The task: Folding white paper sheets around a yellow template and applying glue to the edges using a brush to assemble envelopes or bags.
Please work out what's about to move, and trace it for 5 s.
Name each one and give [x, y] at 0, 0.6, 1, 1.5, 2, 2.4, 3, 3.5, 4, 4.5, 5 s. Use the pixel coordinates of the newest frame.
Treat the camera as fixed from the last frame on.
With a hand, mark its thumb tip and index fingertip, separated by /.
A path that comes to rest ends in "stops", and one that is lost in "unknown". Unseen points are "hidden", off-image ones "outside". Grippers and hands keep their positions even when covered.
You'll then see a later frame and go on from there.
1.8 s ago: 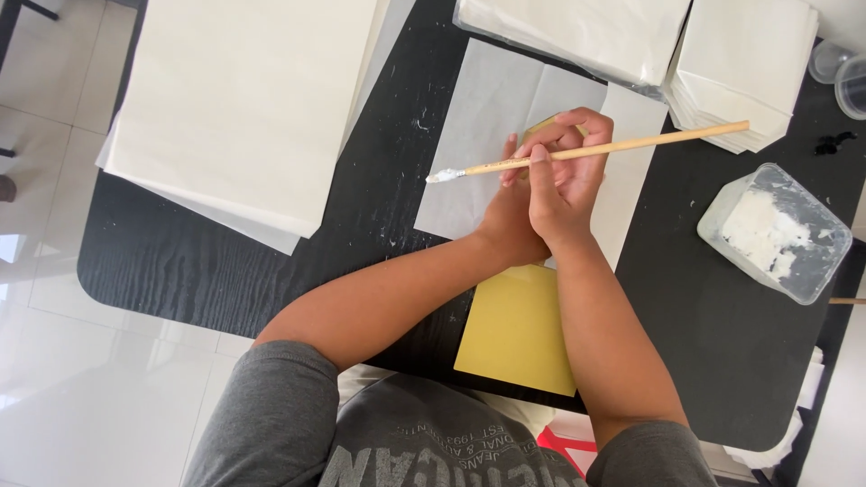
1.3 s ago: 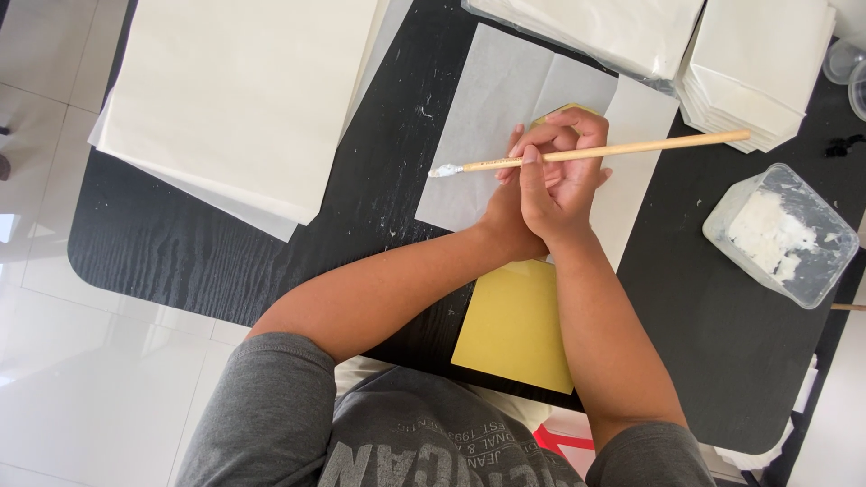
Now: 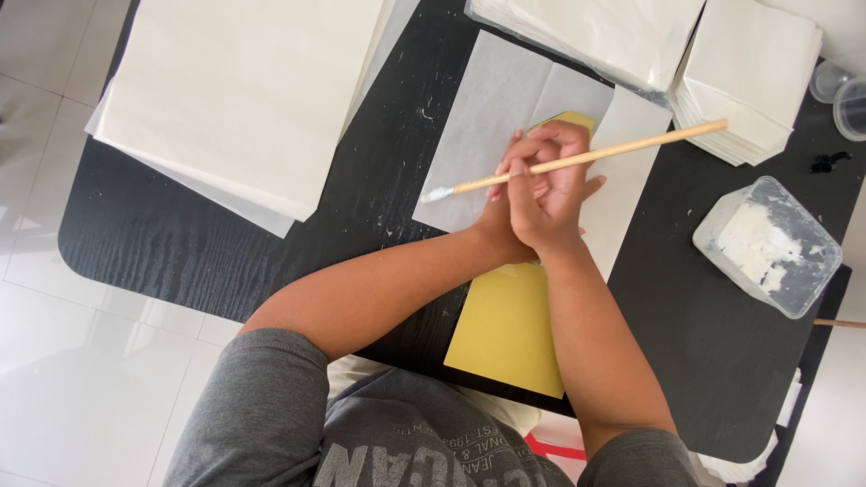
wooden glue brush: [575, 160] [576, 162] [571, 159] [581, 151] [586, 159] [588, 159] [609, 152] [570, 53] [578, 54] [583, 60] [603, 61]
left hand: [494, 175]/[531, 145] [520, 183]/[579, 171] [487, 175]/[477, 190] [496, 191]/[494, 173] [564, 226]/[572, 178] [562, 222]/[570, 180] [565, 224]/[571, 180] [573, 228]/[603, 174] [571, 231]/[589, 178] [572, 227]/[604, 179] [577, 230]/[577, 195]
right hand: [517, 163]/[541, 136] [519, 156]/[542, 129] [515, 162]/[536, 137] [527, 152]/[549, 126] [539, 152]/[568, 122] [527, 159]/[563, 116] [554, 139]/[590, 113] [502, 77]/[520, 59] [509, 76]/[525, 53] [512, 79]/[528, 58] [527, 76]/[548, 53]

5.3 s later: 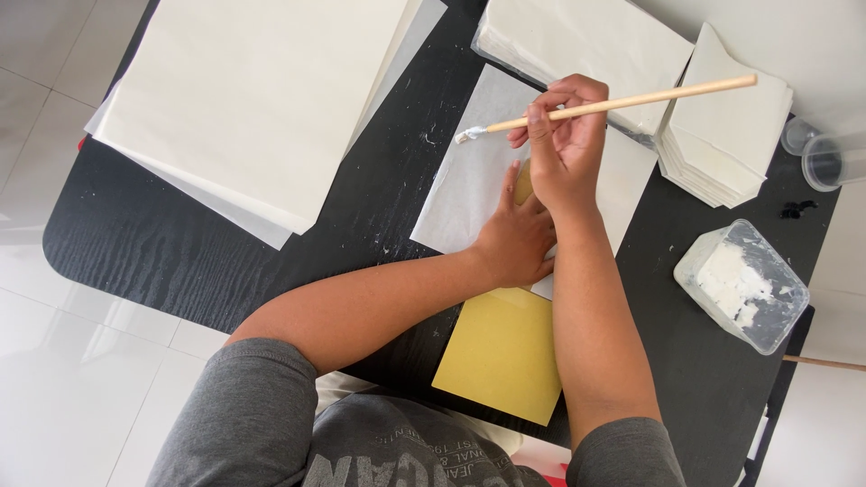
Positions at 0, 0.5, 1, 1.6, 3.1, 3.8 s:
wooden glue brush: [605, 106] [594, 116] [586, 112] [607, 108] [608, 90] [611, 106]
right hand: [531, 106]/[550, 94] [524, 125]/[548, 99] [521, 123]/[539, 103] [537, 108]/[554, 95] [550, 87]/[565, 89] [555, 101]/[573, 88]

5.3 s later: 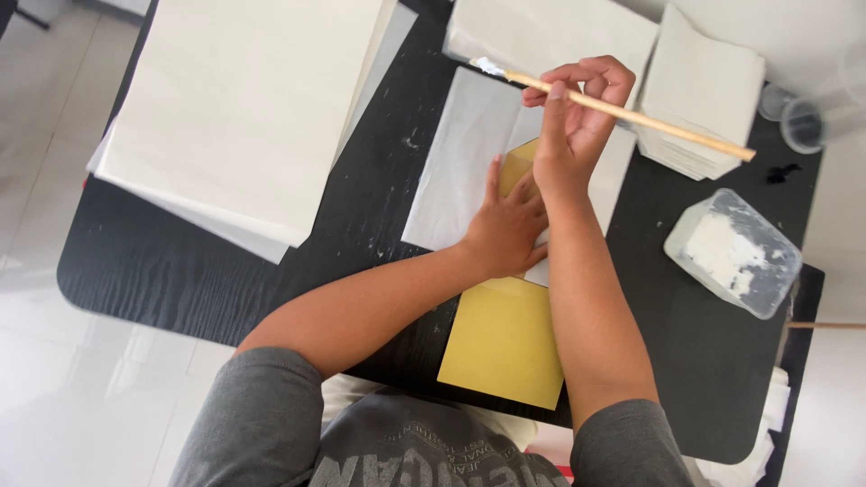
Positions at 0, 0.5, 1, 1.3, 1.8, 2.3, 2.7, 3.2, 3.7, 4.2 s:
wooden glue brush: [612, 110] outside outside outside outside outside [771, 134] [553, 57] [559, 54] [583, 50]
left hand: [562, 244]/[570, 196] [563, 251]/[581, 202] [568, 249]/[588, 204] [568, 249]/[588, 204] [566, 249]/[584, 203] [562, 249]/[579, 202] [562, 249]/[578, 196] [553, 242]/[567, 192] stops
right hand: [557, 83]/[579, 70] [864, 241]/[864, 239] [844, 301]/[847, 298] [851, 304]/[855, 295] [846, 300]/[852, 295] outside [712, 121]/[744, 111] [520, 73]/[528, 51] [516, 70]/[528, 53] [514, 66]/[528, 52]

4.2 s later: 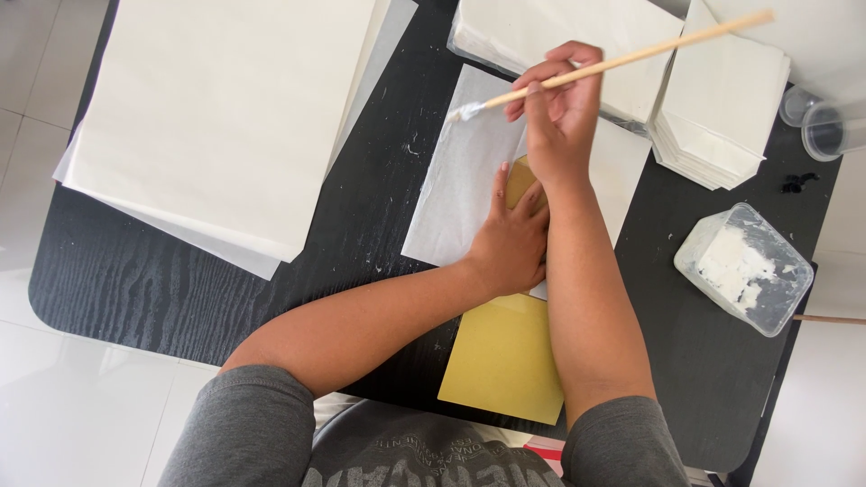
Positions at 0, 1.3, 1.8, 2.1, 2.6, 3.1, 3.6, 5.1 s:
wooden glue brush: [612, 64] [614, 82] [609, 54] [634, 48] [616, 61] [611, 66] [610, 78] [570, 138]
right hand: [532, 77]/[549, 62] [534, 91]/[555, 71] [543, 64]/[558, 48] [555, 53]/[570, 50] [539, 74]/[560, 59] [531, 72]/[550, 54] [541, 65]/[552, 59] [504, 121]/[506, 115]

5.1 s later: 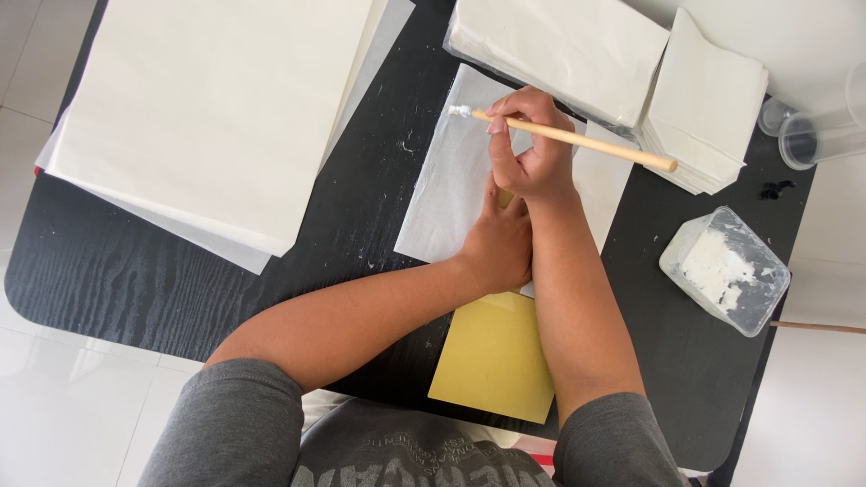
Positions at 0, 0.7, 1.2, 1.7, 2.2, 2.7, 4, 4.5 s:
wooden glue brush: [563, 137] [587, 111] [552, 86] [589, 95] [626, 98] [815, 322] [754, 287] [754, 296]
left hand: [540, 248]/[556, 207] [548, 252]/[567, 205] [550, 251]/[565, 204] [551, 255]/[566, 207] [562, 262]/[577, 211] stops
right hand: [500, 119]/[502, 113] [507, 112]/[510, 111] [483, 122]/[486, 117] [507, 104]/[511, 98] [581, 113]/[588, 76] [832, 317]/[824, 281] [754, 292]/[784, 272] [602, 211]/[610, 172]

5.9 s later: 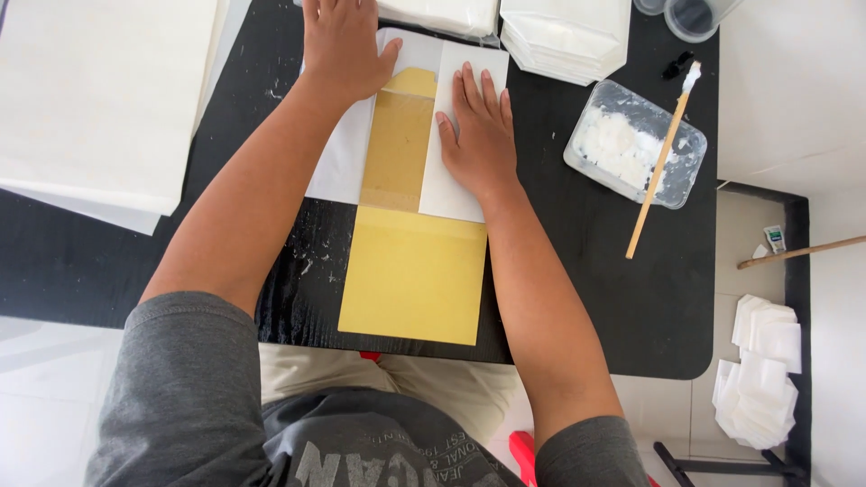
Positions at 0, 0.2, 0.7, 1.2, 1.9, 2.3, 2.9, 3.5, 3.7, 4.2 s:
creased white paper sheet: [399, 122] [399, 122] [399, 118] [385, 112] [419, 128] [428, 129] [432, 128] stops
left hand: [402, 40]/[369, 12] [387, 35]/outside [334, 68]/[307, 27] [321, 49]/[302, 39] [355, 185]/[342, 125] [361, 163]/[373, 127] [374, 184]/[395, 124] [388, 186]/[416, 138] [397, 189]/[427, 147] [431, 235]/[443, 166]
right hand: [444, 117]/[458, 76] [446, 117]/[459, 76] [440, 115]/[455, 74] [437, 116]/[452, 74] [442, 119]/[458, 79] [442, 118]/[457, 78] [453, 116]/[457, 77] [470, 122]/[461, 75] [475, 131]/[468, 71] [474, 132]/[467, 73]

